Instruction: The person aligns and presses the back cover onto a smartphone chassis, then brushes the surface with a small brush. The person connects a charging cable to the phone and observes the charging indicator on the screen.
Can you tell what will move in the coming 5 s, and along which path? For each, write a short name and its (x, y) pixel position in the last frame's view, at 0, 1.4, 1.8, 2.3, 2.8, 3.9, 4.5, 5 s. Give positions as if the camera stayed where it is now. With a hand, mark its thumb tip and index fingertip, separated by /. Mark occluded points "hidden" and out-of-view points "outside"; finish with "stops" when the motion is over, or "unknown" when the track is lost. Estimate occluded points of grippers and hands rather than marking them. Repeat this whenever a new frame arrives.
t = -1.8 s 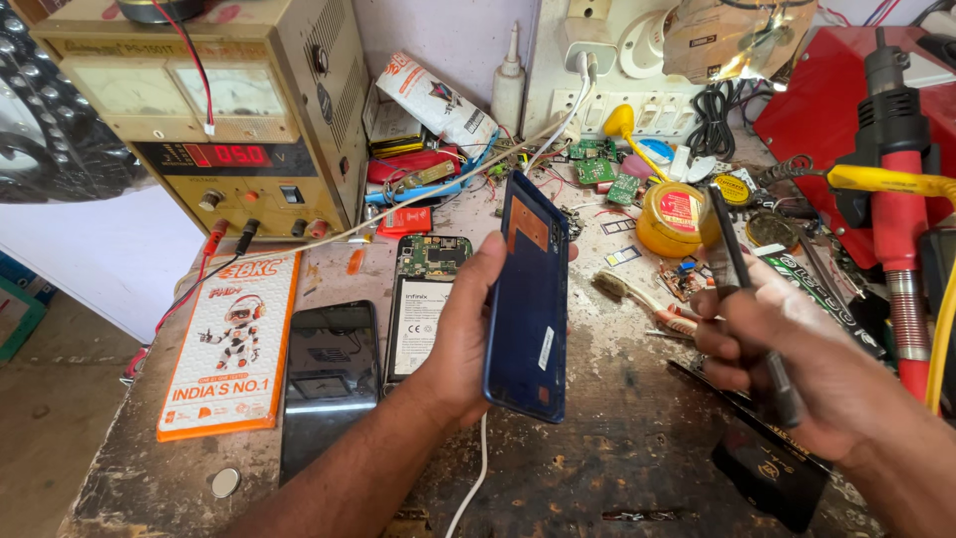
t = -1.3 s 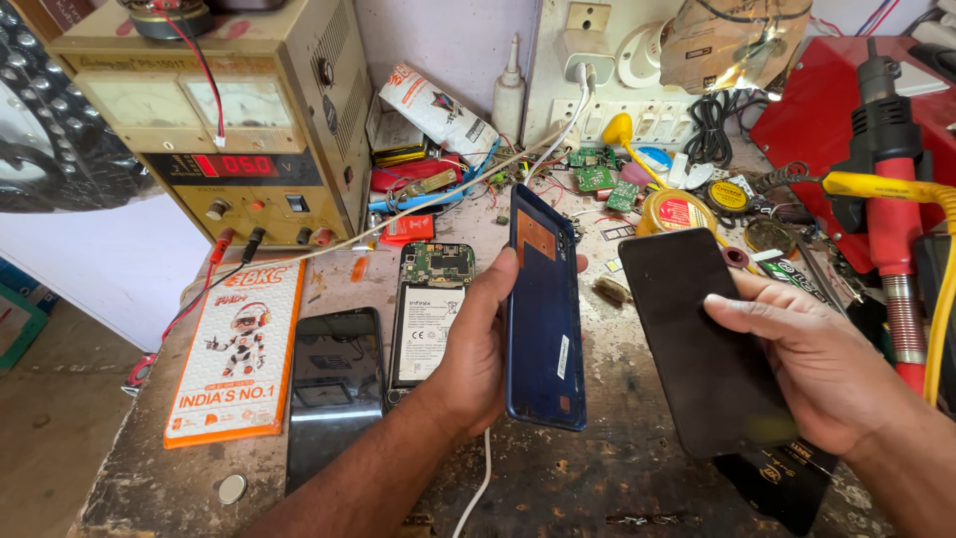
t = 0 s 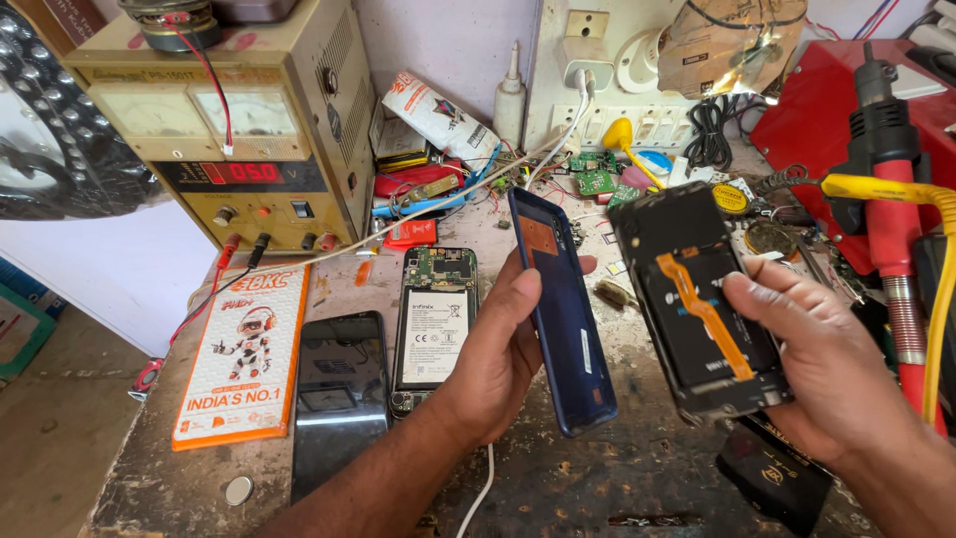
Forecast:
blue phone back cover: (565, 311) (550, 291) (571, 318) (618, 346) (632, 320) (641, 316) (653, 335) (642, 324)
black smartphone chassis with screen: (699, 302) (569, 287) (588, 318) (621, 358) (634, 347) (644, 321) (653, 339) (642, 328)
left hand: (523, 273)/(560, 241) (576, 297)/(581, 254) (568, 296)/(586, 269) (601, 326)/(626, 311) (614, 335)/(633, 295) (626, 350)/(632, 305) (638, 363)/(639, 318) (631, 361)/(616, 305)
right hand: (731, 283)/(702, 273) (574, 382)/(596, 276) (561, 416)/(602, 288) (668, 331)/(653, 282) (672, 342)/(664, 296) (700, 329)/(693, 271) (689, 344)/(676, 312) (676, 331)/(676, 294)

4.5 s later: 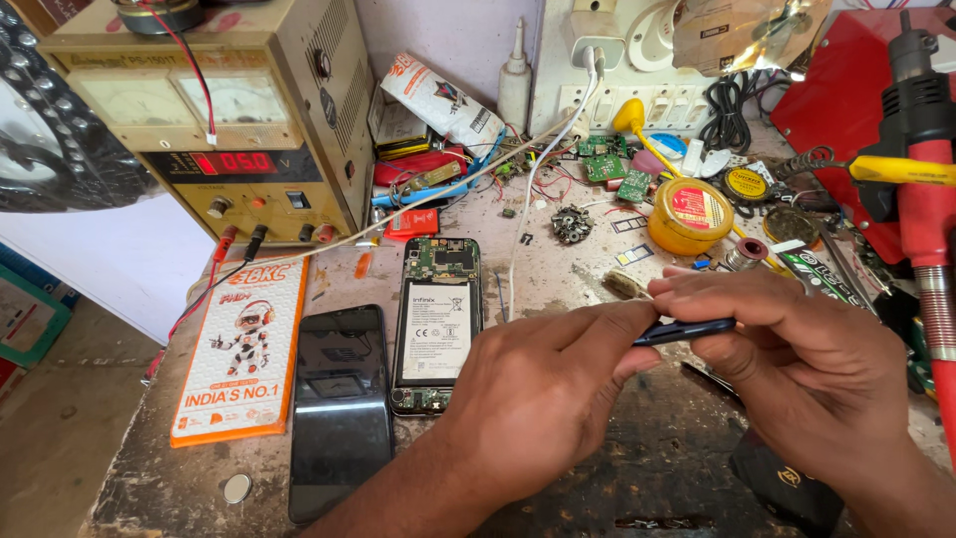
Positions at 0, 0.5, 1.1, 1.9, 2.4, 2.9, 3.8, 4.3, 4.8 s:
blue phone back cover: (665, 332) (653, 320) (639, 328) (647, 337) (652, 341) (651, 339) (658, 343) (645, 321) (652, 358)
black smartphone chassis with screen: (665, 336) (653, 325) (639, 332) (647, 342) (652, 346) (651, 344) (658, 347) (645, 327) (652, 364)
left hand: (648, 363)/(650, 314) (641, 360)/(625, 300) (614, 352)/(610, 317) (633, 364)/(636, 323) (629, 373)/(642, 314) (620, 364)/(641, 318) (638, 366)/(649, 327) (629, 353)/(639, 297) (642, 383)/(645, 327)
right hand: (704, 341)/(689, 307) (690, 327)/(690, 287) (664, 345)/(654, 302) (667, 353)/(678, 304) (671, 347)/(684, 313) (670, 345)/(680, 314) (670, 343)/(686, 314) (694, 335)/(703, 289) (669, 378)/(671, 323)

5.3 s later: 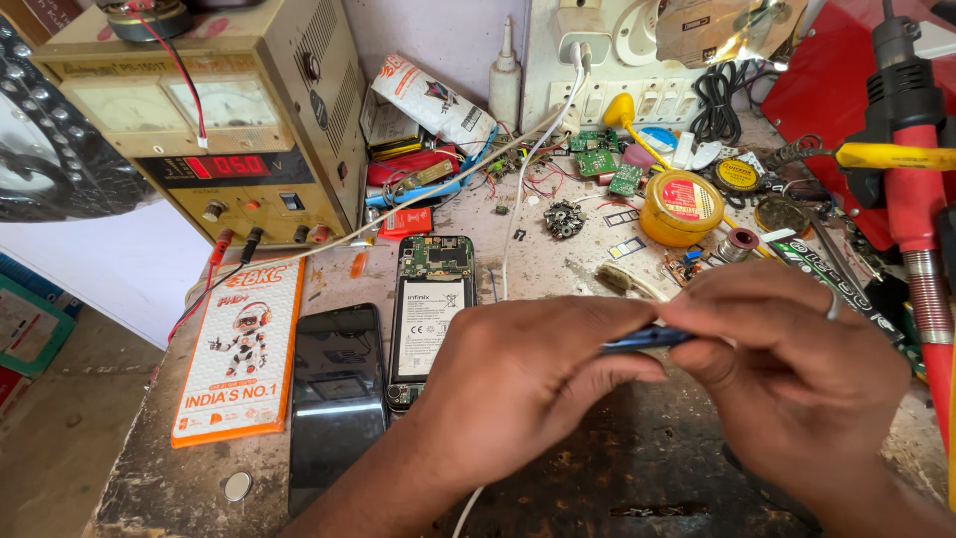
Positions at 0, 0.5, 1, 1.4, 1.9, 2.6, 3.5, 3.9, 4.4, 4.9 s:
blue phone back cover: (645, 338) (651, 332) (659, 311) (655, 315) (661, 334) (672, 364) (670, 366) (661, 342) (666, 370) (636, 331)
black smartphone chassis with screen: (645, 342) (650, 336) (659, 317) (655, 319) (661, 338) (672, 369) (670, 370) (661, 346) (666, 376) (636, 336)
left hand: (643, 373)/(639, 312) (641, 358)/(649, 312) (601, 343)/(624, 291) (632, 340)/(635, 291) (627, 356)/(637, 307) (660, 391)/(661, 321) (648, 380)/(666, 323) (650, 367)/(647, 317) (647, 371)/(662, 334) (634, 355)/(614, 315)
right hand: (675, 345)/(684, 306) (685, 349)/(692, 297) (706, 319)/(714, 278) (686, 327)/(703, 288) (690, 354)/(692, 300) (689, 383)/(688, 351) (684, 378)/(686, 363) (673, 379)/(685, 314) (675, 368)/(703, 341) (656, 358)/(659, 290)

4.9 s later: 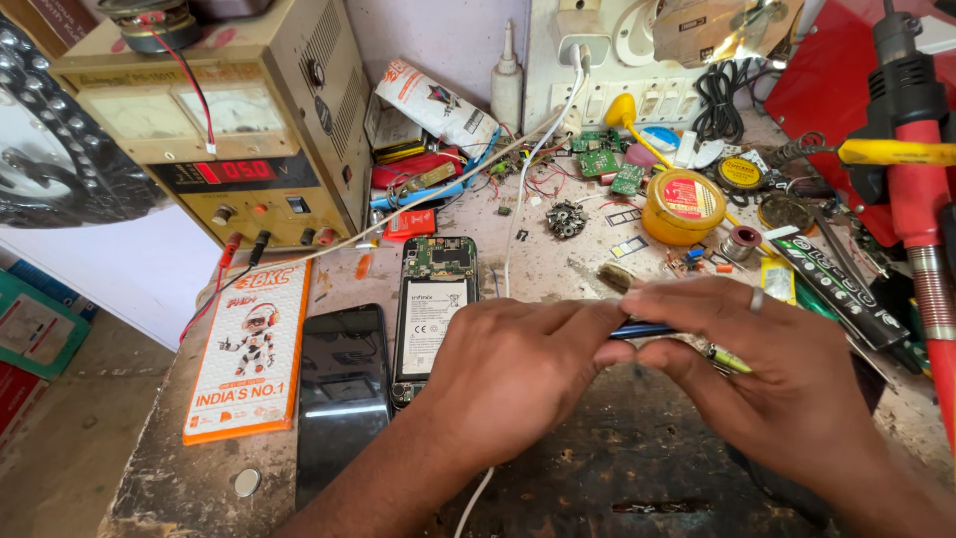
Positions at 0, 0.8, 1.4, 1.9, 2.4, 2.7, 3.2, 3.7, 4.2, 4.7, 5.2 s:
blue phone back cover: (636, 329) (634, 337) (627, 323) (624, 349) (642, 366) (642, 362) (642, 279) (659, 308) (677, 383) (656, 418) (672, 424)
black smartphone chassis with screen: (636, 333) (634, 341) (630, 334) (627, 364) (642, 373) (642, 368) (636, 285) (655, 305) (677, 379) (656, 413) (672, 420)
left hand: (634, 352)/(614, 313) (618, 359)/(614, 331) (615, 349)/(610, 318) (611, 370)/(600, 347) (600, 386)/(605, 362) (599, 393)/(611, 364) (631, 310)/(545, 212) (642, 402)/(660, 287) (653, 412)/(643, 372) (631, 442)/(622, 401) (659, 443)/(649, 411)
right hand: (656, 355)/(659, 287) (670, 357)/(665, 313) (659, 336)/(653, 306) (644, 361)/(623, 331) (666, 382)/(637, 328) (665, 389)/(644, 344) (711, 313)/(702, 287) (707, 343)/(727, 271) (704, 402)/(713, 360) (684, 434)/(680, 393) (680, 434)/(679, 401)

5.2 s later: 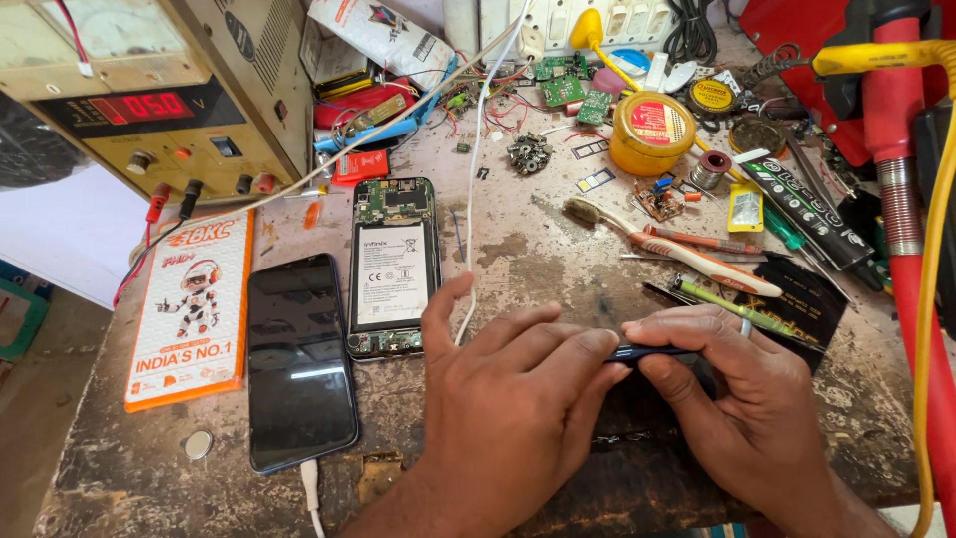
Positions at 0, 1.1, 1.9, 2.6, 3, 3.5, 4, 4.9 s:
blue phone back cover: (633, 353) (641, 363) (579, 377) (571, 374) (566, 362) (561, 358) (547, 365) (622, 343)
black smartphone chassis with screen: (633, 348) (641, 359) (578, 372) (571, 369) (565, 357) (561, 353) (546, 360) hidden
left hand: (619, 371)/(608, 340) (615, 381)/(607, 360) (570, 391)/(558, 366) (560, 388)/(553, 362) (558, 374)/(551, 352) (546, 377)/(535, 342) (538, 378)/(530, 349) (546, 342)/(557, 291)
right hand: (643, 363)/(642, 330) (688, 381)/(669, 335) (598, 377)/(599, 348) (587, 376)/(591, 341) (583, 361)/(583, 336) (583, 365)/(580, 331) (561, 365)/(562, 342) (642, 333)/(641, 266)

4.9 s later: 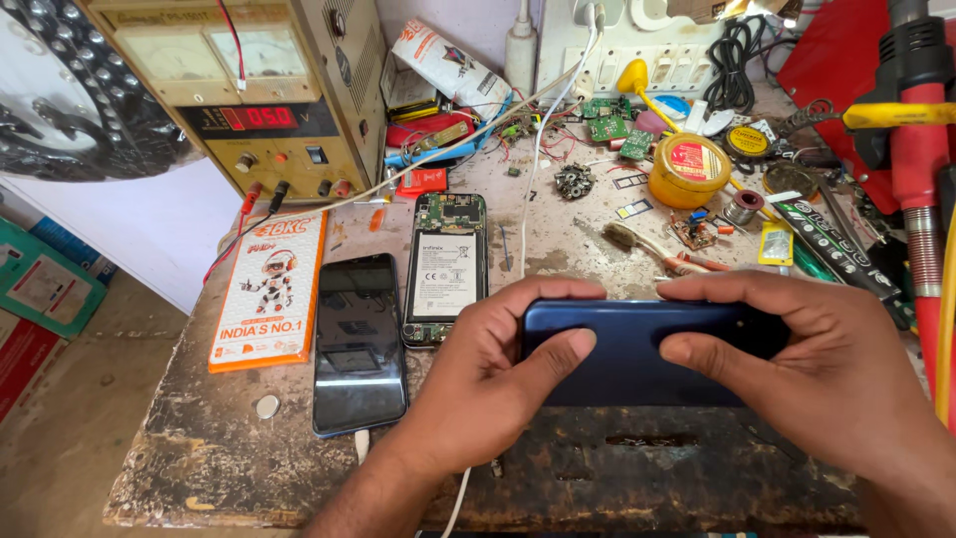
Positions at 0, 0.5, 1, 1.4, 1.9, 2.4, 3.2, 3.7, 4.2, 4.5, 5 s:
blue phone back cover: (654, 353) (640, 305) (681, 309) (644, 329) (641, 316) (652, 302) (647, 367) (641, 378) (647, 382) stops
black smartphone chassis with screen: hidden hidden (666, 301) (620, 328) (628, 316) (646, 299) (647, 359) (641, 365) (647, 378) stops
left hand: (586, 343)/(597, 300) (584, 334)/(595, 288) (637, 405)/(647, 334) (642, 417)/(607, 299) (612, 346)/(551, 260) (628, 348)/(619, 324) (614, 384)/(622, 334) (632, 391)/(615, 352) (636, 390)/(635, 365) (630, 391)/(634, 365) (646, 388)/(653, 355)
right hand: (673, 347)/(675, 286) (662, 324)/(719, 232) (688, 332)/(688, 244) (664, 365)/(653, 275) (632, 399)/(647, 284) (694, 335)/(707, 257) (637, 382)/(638, 347) (670, 396)/(659, 360) (659, 394)/(658, 366) (660, 390)/(659, 362) (680, 394)/(679, 364)

